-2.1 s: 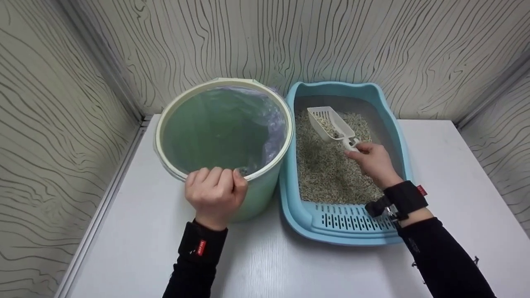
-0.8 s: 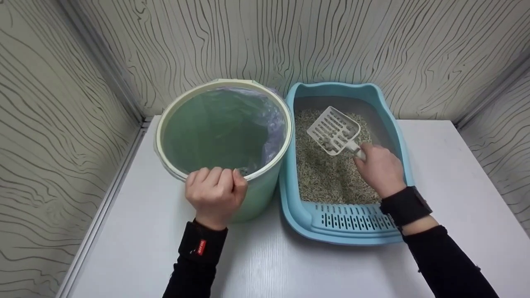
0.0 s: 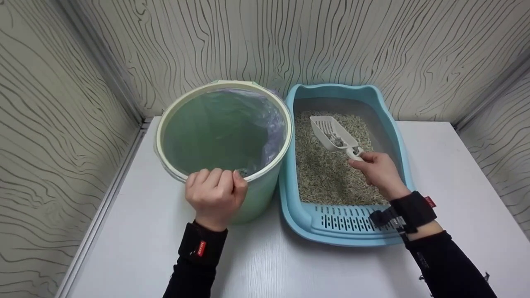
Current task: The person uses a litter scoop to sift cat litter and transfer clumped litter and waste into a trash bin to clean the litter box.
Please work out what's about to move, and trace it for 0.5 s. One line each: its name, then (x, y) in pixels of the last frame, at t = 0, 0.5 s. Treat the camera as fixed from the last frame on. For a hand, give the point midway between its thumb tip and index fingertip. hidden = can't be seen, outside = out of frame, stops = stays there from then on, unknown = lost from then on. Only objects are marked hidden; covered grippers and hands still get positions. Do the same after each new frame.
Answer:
white slotted litter scoop: (335, 137) (341, 121)
right hand: (356, 167) (363, 156)

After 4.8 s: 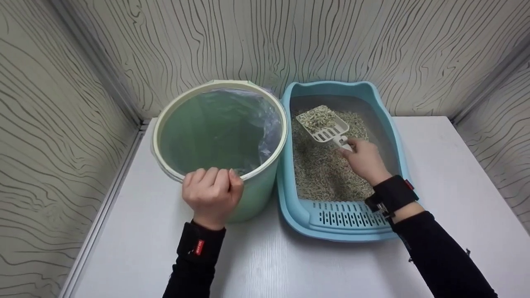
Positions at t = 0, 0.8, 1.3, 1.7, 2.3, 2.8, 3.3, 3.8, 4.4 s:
white slotted litter scoop: (325, 127) (333, 128) (336, 132) (334, 135) (333, 134) (331, 138) (333, 141) (331, 144) (334, 126)
right hand: (348, 152) (352, 163) (356, 162) (359, 163) (355, 164) (353, 168) (360, 168) (360, 170) (362, 155)

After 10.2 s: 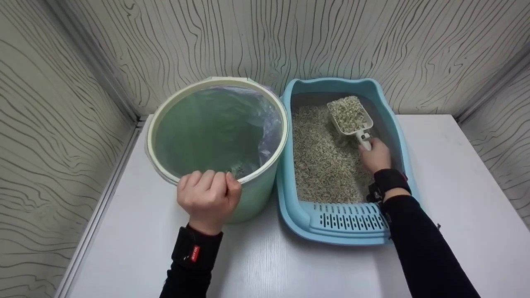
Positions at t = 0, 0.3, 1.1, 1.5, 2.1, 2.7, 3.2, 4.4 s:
white slotted litter scoop: (352, 118) (353, 115) (353, 118) (351, 119) (346, 121) (350, 120) (346, 120) (346, 92)
right hand: (370, 152) (369, 149) (370, 153) (370, 150) (367, 151) (368, 154) (368, 150) (370, 124)

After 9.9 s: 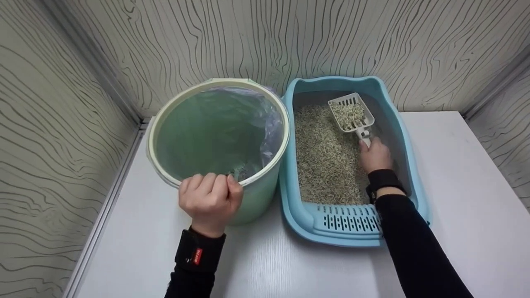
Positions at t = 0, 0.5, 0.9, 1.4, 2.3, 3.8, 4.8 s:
white slotted litter scoop: (353, 116) (351, 115) (347, 116) (346, 116) (350, 115) (347, 115) (346, 96)
right hand: (372, 151) (370, 151) (369, 149) (369, 147) (368, 147) (366, 149) (369, 129)

